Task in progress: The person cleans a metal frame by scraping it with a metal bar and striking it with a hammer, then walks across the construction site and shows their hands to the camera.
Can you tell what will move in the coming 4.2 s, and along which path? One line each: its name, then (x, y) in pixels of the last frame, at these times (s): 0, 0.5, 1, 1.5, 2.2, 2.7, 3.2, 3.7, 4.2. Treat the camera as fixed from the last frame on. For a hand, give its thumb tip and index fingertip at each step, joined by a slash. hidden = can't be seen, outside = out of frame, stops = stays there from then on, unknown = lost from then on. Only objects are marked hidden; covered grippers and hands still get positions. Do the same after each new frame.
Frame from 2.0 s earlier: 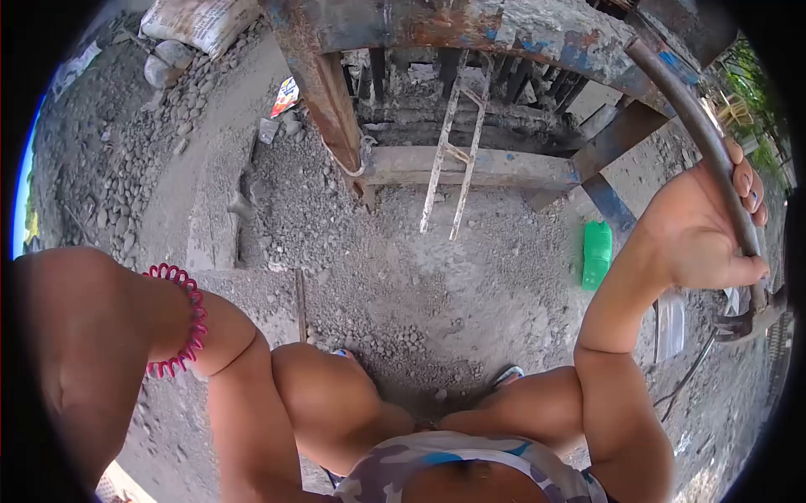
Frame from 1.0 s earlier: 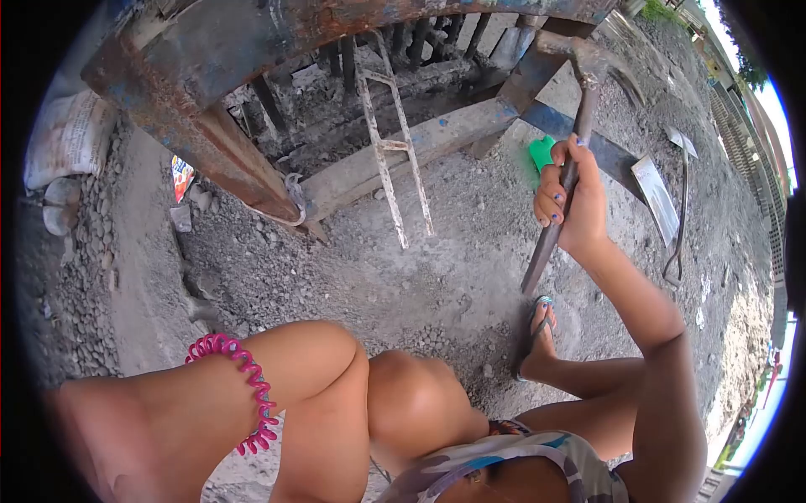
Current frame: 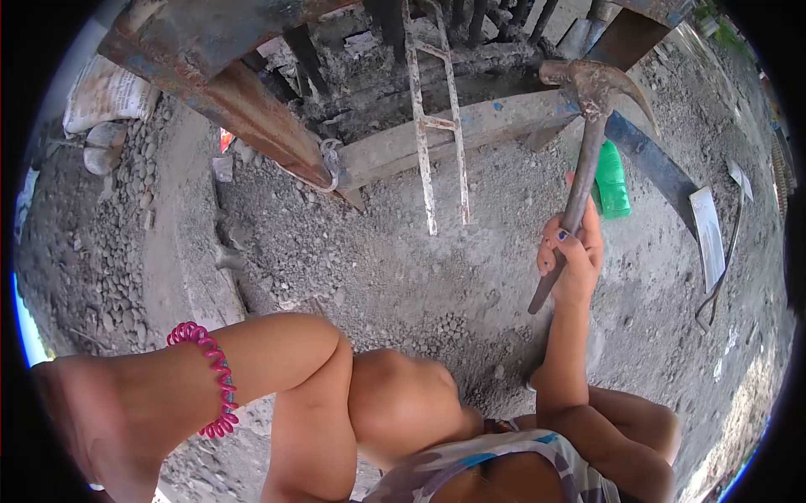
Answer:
rusty claw hammer: (587, 163) (595, 149) (608, 125) (547, 115) (577, 127) (637, 168) (678, 195) (657, 178) (590, 230)
ladder-shaped metal scraper bar: (437, 119) (437, 119) (437, 119) (437, 119) (437, 119) (448, 131) (453, 102) (456, 87) (477, 76)
right hand: (574, 218)/(574, 179) (581, 193)/(557, 204) (587, 153)/(562, 163) (550, 134)/(535, 149) (572, 148)/(553, 163) (615, 206)/(584, 209) (657, 237)/(621, 231) (628, 242)/(594, 237) (561, 265)/(537, 266)

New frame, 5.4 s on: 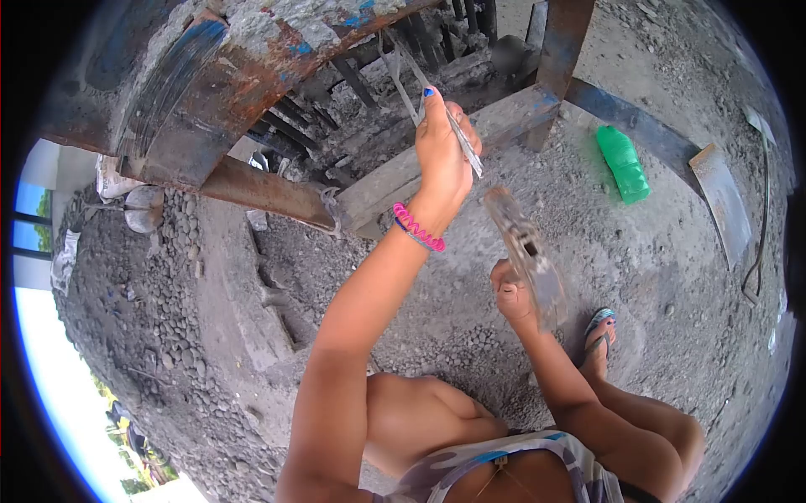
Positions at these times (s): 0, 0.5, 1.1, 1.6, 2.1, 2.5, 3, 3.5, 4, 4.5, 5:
rusty claw hammer: (526, 262) (566, 327) (591, 329) (592, 315) (582, 290) (595, 304) (588, 286) (539, 222) (585, 257) (600, 262) (607, 276)
left hand: (424, 88)/(454, 116) (428, 93)/(460, 122) (433, 74)/(465, 99) (437, 75)/(468, 100) (440, 78)/(467, 107) (439, 77)/(467, 103) (434, 75)/(465, 102) (437, 73)/(464, 100) (435, 76)/(463, 101) (426, 81)/(453, 107) (431, 71)/(458, 98)
right hand: (504, 289)/(498, 279) (545, 326)/(512, 289) (551, 323)/(525, 286) (543, 301)/(524, 274) (556, 291)/(522, 268) (562, 303)/(531, 277) (558, 286)/(525, 268) (537, 260)/(516, 260) (547, 273)/(526, 268) (572, 278)/(533, 267) (577, 296)/(532, 277)

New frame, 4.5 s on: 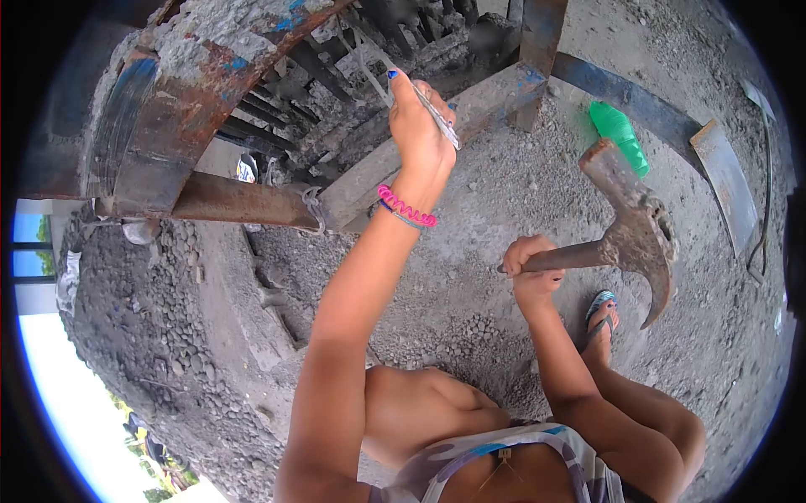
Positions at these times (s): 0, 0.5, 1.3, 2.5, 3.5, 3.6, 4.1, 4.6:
rusty claw hammer: (594, 253) (601, 270) (598, 272) (541, 188) (625, 265) (523, 181) (522, 185) (511, 194)
ladder-shaped metal scraper bar: (404, 86) (404, 82) (427, 75) (411, 63) (399, 61) (399, 57) (389, 60) (374, 77)
left hand: (391, 71)/(423, 95) (393, 60)/(426, 85) (424, 53)/(453, 79) (402, 38)/(431, 61) (385, 35)/(413, 58) (384, 34)/(413, 55) (373, 34)/(402, 55) (347, 55)/(374, 72)
right hand: (563, 272)/(523, 259) (567, 294)/(520, 271) (570, 287)/(530, 270) (539, 241)/(521, 244) (561, 268)/(524, 256) (518, 234)/(506, 245) (516, 240)/(505, 246) (504, 243)/(492, 250)

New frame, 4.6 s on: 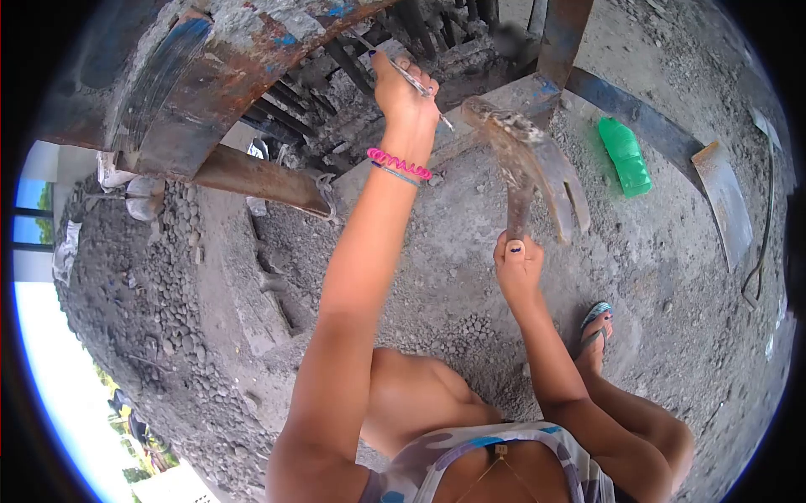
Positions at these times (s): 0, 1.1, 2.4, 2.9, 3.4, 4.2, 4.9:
rusty claw hammer: (520, 195) (579, 196) (589, 315) (577, 285) (602, 219) (580, 239) (546, 273)
ladder-shaped metal scraper bar: (401, 73) (432, 80) (433, 84) (424, 78) (436, 99) (418, 93) (417, 92)
left hand: (378, 49)/(402, 68) (428, 64)/(452, 96) (424, 64)/(450, 94) (412, 62)/(438, 92) (442, 88)/(459, 123) (420, 76)/(437, 114) (418, 74)/(437, 111)
right hand: (511, 239)/(498, 247) (566, 241)/(536, 249) (549, 282)/(525, 271) (536, 272)/(517, 259) (578, 251)/(539, 248) (558, 274)/(524, 269) (510, 289)/(508, 271)

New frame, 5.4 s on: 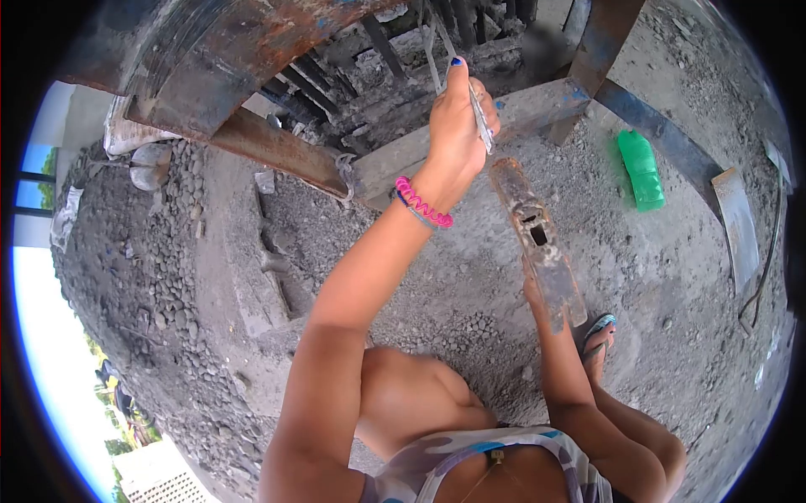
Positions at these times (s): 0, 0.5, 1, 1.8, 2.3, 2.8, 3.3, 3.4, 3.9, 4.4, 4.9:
rusty claw hammer: (538, 245) (568, 280) (606, 257) (575, 263) (552, 280) (548, 283) (558, 262) (565, 246) (584, 248) (600, 267) (599, 258)
ladder-shaped metal scraper bar: (458, 78) (452, 80) (444, 86) (432, 81) (435, 79) (435, 79) (424, 69) (430, 70) (467, 68) (437, 58) (445, 83)
left hand: (456, 57)/(474, 96) (454, 61)/(470, 100) (449, 71)/(466, 108) (419, 57)/(445, 93) (424, 55)/(449, 93) (429, 56)/(454, 91) (414, 48)/(437, 78) (423, 48)/(445, 82) (463, 47)/(481, 81) (446, 41)/(456, 71) (446, 68)/(470, 105)
right hand: (523, 261)/(530, 263) (541, 277)/(525, 268) (576, 269)/(556, 262) (536, 279)/(529, 272) (514, 298)/(507, 275) (502, 261)/(505, 259) (527, 280)/(510, 263) (538, 274)/(519, 257) (569, 269)/(538, 258) (579, 295)/(553, 275) (580, 284)/(556, 266)

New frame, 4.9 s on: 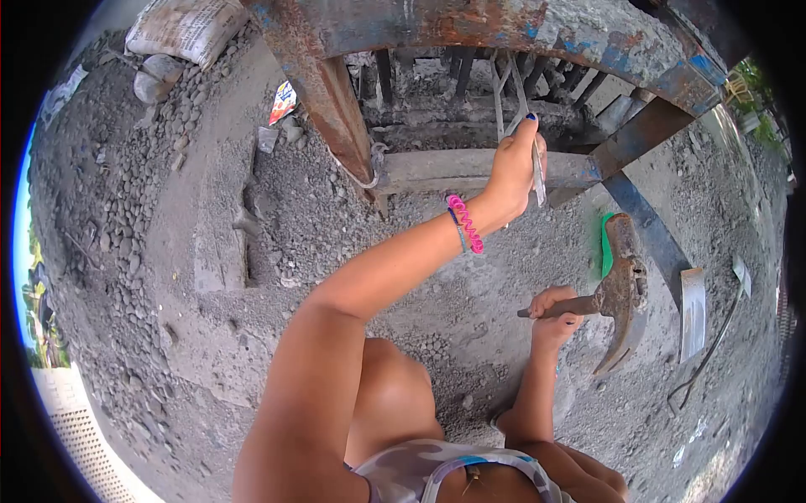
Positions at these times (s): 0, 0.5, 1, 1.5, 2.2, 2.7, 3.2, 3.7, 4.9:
rusty claw hammer: (589, 304) (556, 285) (507, 292) (509, 294) (491, 294) (503, 286) (477, 286) (497, 272) (522, 222)
ladder-shaped metal scraper bar: (523, 126) (472, 119) (479, 124) (486, 127) (487, 125) (481, 118) (509, 112) (514, 112) (495, 112)
left hand: (529, 115)/(534, 152) (465, 93)/(471, 128) (474, 96)/(480, 133) (484, 100)/(487, 138) (484, 97)/(489, 133) (482, 89)/(483, 123) (505, 92)/(500, 126) (510, 94)/(505, 129) (485, 88)/(484, 122)
right hand: (575, 320)/(547, 304) (534, 309)/(519, 296) (495, 305)/(490, 293) (489, 297)/(490, 288) (475, 312)/(487, 293) (486, 306)/(494, 289) (487, 312)/(489, 297) (504, 300)/(490, 287) (523, 232)/(501, 257)

